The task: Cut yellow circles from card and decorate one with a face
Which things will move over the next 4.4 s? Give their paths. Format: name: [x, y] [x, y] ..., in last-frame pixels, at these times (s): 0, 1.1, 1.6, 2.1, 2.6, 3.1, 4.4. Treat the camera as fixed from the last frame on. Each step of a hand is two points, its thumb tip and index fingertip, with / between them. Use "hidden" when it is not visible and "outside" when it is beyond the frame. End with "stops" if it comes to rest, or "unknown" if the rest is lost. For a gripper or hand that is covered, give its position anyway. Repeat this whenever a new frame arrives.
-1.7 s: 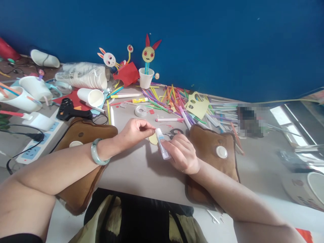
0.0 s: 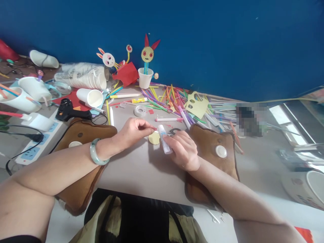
small clear glue bottle with white tip: [165, 140] [161, 149] [142, 170] [174, 133] [158, 156] [157, 158] [155, 157]
left hand: [156, 130]/[155, 132] [153, 127]/[153, 129] [150, 133]/[154, 135] [152, 135]/[150, 136] [153, 134]/[150, 137] [150, 134]/[149, 135] [151, 132]/[144, 138]
right hand: [165, 143]/[160, 138] [157, 150]/[159, 147] [149, 174]/[137, 165] [164, 133]/[168, 135] [159, 143]/[156, 145] [159, 144]/[154, 140] [157, 142]/[152, 136]

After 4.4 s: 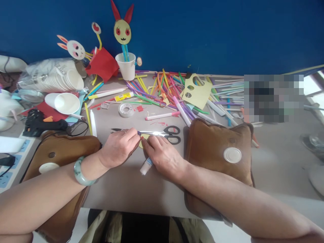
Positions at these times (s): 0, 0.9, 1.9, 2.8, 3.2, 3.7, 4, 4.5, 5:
left hand: [139, 137]/[133, 143] [138, 136]/[134, 142] [135, 140]/[139, 140] [137, 141]/[137, 141] [137, 140]/[135, 142] [136, 141]/[139, 141] [135, 142]/[138, 143] [98, 112]/[101, 112] [97, 107]/[98, 108]
right hand: [148, 147]/[142, 139] [150, 146]/[144, 142] [149, 147]/[144, 144] [151, 147]/[144, 144] [151, 146]/[147, 148] stops

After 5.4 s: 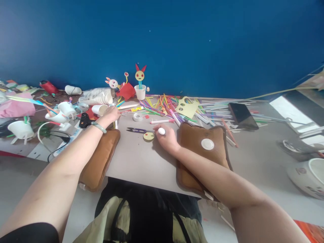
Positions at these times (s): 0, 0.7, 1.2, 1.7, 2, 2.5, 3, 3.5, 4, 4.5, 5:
small clear glue bottle with white tip: [161, 132] [155, 137] [152, 143] [154, 139] [154, 139] [154, 139] [155, 138] [151, 151] [157, 143] [161, 135] [161, 136]
yellow card circle: [148, 136] [147, 137] [148, 137] [148, 137] [148, 137] [148, 137] [147, 136] [144, 129] stops
tiny red paper dot: hidden hidden hidden hidden hidden [126, 113] [149, 127] [144, 127] [144, 132] [144, 137] [144, 138]
left hand: [121, 115]/[119, 116] [120, 115]/[119, 117] [121, 116]/[117, 117] [119, 116]/[120, 116] [119, 116]/[119, 116] [127, 116]/[126, 117] [151, 128]/[149, 128] [145, 126]/[144, 127] unknown
right hand: [158, 133]/[153, 130] [155, 137]/[149, 135] [155, 142]/[149, 142] [155, 139]/[151, 137] [155, 140]/[150, 136] [154, 139]/[150, 135] [154, 138]/[152, 135] [153, 141]/[151, 144] [158, 141]/[154, 139] [164, 134]/[160, 134] [163, 135]/[160, 135]

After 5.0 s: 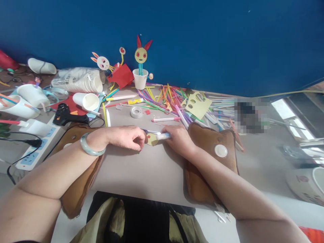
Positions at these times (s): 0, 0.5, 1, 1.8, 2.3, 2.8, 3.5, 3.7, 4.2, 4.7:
small clear glue bottle with white tip: [164, 136] [168, 134] [173, 148] [176, 142] [176, 140] [175, 140] [175, 138] [169, 133] [162, 131] [162, 131]
tiny red paper dot: [146, 141] [147, 144] [156, 138] [158, 137] [158, 136] [157, 136] [157, 134] [154, 124] [152, 122] [152, 121]
left hand: [139, 149]/[140, 151] [145, 145]/[146, 146] [157, 139]/[155, 140] [159, 140]/[155, 140] [156, 137]/[154, 139] [157, 139]/[155, 140] [157, 135]/[154, 138] [154, 126]/[152, 129] [154, 124]/[154, 127] [152, 125]/[154, 127]
right hand: [166, 135]/[163, 136] [164, 131]/[160, 128] [157, 140]/[157, 138] [159, 136]/[160, 138] [160, 136]/[160, 138] [159, 136]/[160, 139] [158, 136]/[163, 136] [161, 135]/[167, 131] [160, 134]/[157, 132] [160, 135]/[157, 131]

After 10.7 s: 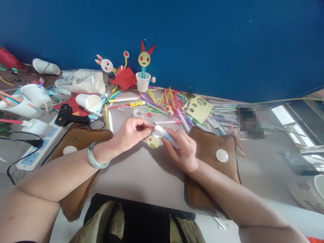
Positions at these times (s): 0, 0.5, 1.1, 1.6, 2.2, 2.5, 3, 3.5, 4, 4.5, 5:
small clear glue bottle with white tip: [166, 135] [167, 134] [169, 134] [171, 131] [169, 134] [165, 135] [167, 129] [169, 132] stops
tiny red paper dot: [154, 125] [154, 125] [154, 125] [153, 125] [154, 125] [153, 125] [153, 125] [149, 136] hidden hidden hidden
left hand: [155, 129]/[155, 132] [155, 128]/[154, 132] [155, 128]/[154, 132] [153, 127]/[153, 131] [155, 127]/[155, 131] [154, 129]/[156, 130] [153, 127]/[152, 130] [155, 137]/[159, 138] [152, 139]/[154, 142] [153, 140]/[155, 141] [153, 139]/[151, 141]
right hand: [164, 139]/[164, 129] [164, 137]/[164, 129] [165, 137]/[165, 128] [168, 132]/[167, 128] [167, 136]/[168, 133] [163, 136]/[163, 135] [171, 129]/[168, 139] [174, 126]/[162, 137] stops

